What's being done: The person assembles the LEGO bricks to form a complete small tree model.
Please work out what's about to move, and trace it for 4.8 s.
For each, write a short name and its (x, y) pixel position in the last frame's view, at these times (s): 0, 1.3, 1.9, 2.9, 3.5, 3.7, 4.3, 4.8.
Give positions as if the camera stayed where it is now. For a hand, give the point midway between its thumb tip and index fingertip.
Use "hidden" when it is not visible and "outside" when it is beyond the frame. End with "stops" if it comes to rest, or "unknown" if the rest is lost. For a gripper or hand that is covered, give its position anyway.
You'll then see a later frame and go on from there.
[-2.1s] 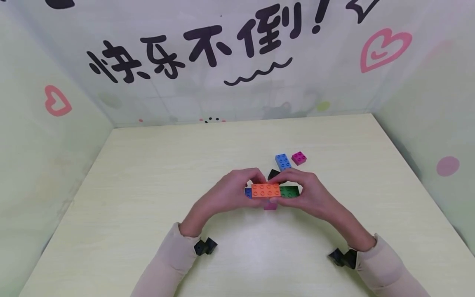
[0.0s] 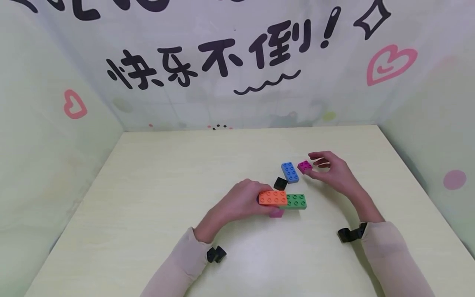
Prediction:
small magenta square brick: (305, 167) (305, 166) (304, 168) (296, 194) stops
right hand: (310, 164) (308, 167) (306, 169) (299, 198) (297, 198) (295, 200) stops

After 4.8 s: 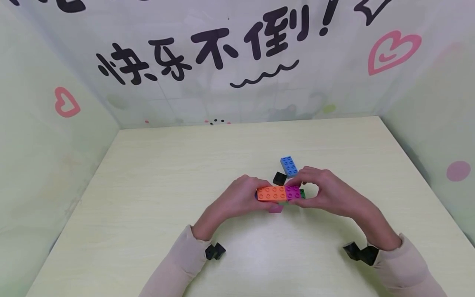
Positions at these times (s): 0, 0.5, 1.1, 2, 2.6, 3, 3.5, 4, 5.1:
right hand: (292, 198) (293, 199) (292, 199) (292, 196) (295, 157) (294, 161) (294, 167) (298, 172) (300, 164)

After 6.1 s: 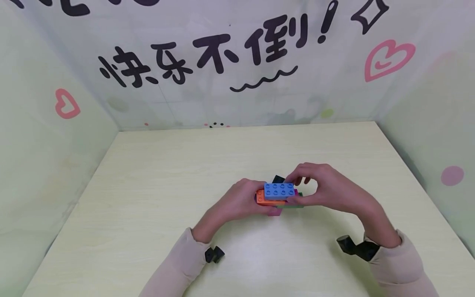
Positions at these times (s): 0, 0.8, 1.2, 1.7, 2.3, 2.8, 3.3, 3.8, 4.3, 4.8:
left hand: (276, 207) (276, 208) (276, 208) (278, 201) (276, 198) (275, 199) stops
right hand: (289, 196) (289, 198) (289, 199) (289, 198) (289, 198) (288, 199) (290, 199) (290, 198) (293, 177) (285, 178)

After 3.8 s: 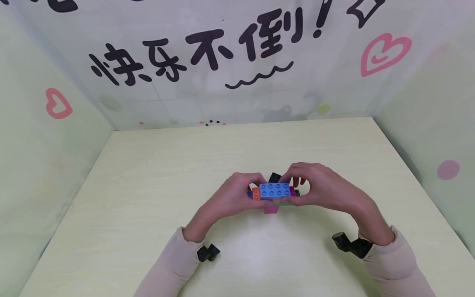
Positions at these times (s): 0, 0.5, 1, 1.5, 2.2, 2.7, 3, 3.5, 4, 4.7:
small black square brick: (275, 177) (275, 177) (275, 177) (274, 178) (275, 177) (286, 165) (279, 178) (275, 186) stops
right hand: (286, 196) (289, 174) (282, 176) (279, 181) (280, 180) (290, 170) (284, 182) (281, 189) stops

